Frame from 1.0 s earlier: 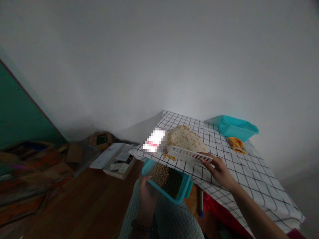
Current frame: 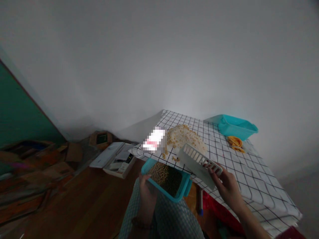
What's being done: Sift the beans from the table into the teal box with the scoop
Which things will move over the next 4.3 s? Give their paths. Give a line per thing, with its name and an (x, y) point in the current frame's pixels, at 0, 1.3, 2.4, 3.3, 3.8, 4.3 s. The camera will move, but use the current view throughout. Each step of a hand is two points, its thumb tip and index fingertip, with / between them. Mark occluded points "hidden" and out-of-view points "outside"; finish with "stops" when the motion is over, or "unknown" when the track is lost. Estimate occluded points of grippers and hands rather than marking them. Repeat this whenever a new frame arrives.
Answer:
white slotted scoop: (199, 165) (187, 144) (189, 140) (189, 142) (194, 146) (194, 150)
right hand: (208, 170)/(202, 164) (196, 145)/(192, 145) (198, 139)/(194, 139) (197, 145)/(192, 144) (202, 150)/(197, 149) (202, 153)/(198, 151)

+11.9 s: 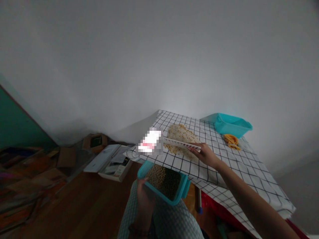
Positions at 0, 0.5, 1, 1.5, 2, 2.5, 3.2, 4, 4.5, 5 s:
white slotted scoop: (181, 145) (186, 145) (240, 187) (223, 184) (213, 187) (215, 184) (211, 182) (183, 145) (181, 146) (180, 145)
teal box with beans: hidden hidden (174, 184) (173, 184) (173, 184) (173, 185) (172, 185) hidden hidden (164, 180)
right hand: (187, 148)/(182, 149) (191, 148)/(187, 150) (240, 193)/(237, 188) (227, 186)/(222, 182) (218, 190)/(215, 187) (219, 187)/(215, 183) (217, 184)/(212, 179) (188, 149)/(183, 146) (186, 150)/(182, 147) (184, 150)/(180, 147)

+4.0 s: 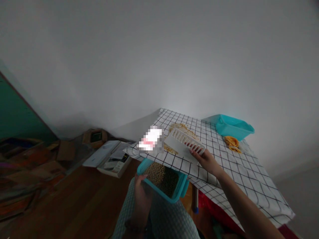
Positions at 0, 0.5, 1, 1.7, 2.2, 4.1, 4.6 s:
white slotted scoop: (184, 145) (183, 146) (182, 145) (181, 147) (181, 149) (181, 147) (179, 149)
right hand: (189, 149)/(184, 146) (187, 150)/(183, 147) (185, 150)/(181, 147) (184, 151)/(179, 151) (186, 154)/(180, 156) (185, 153)/(179, 151) (184, 154)/(177, 154)

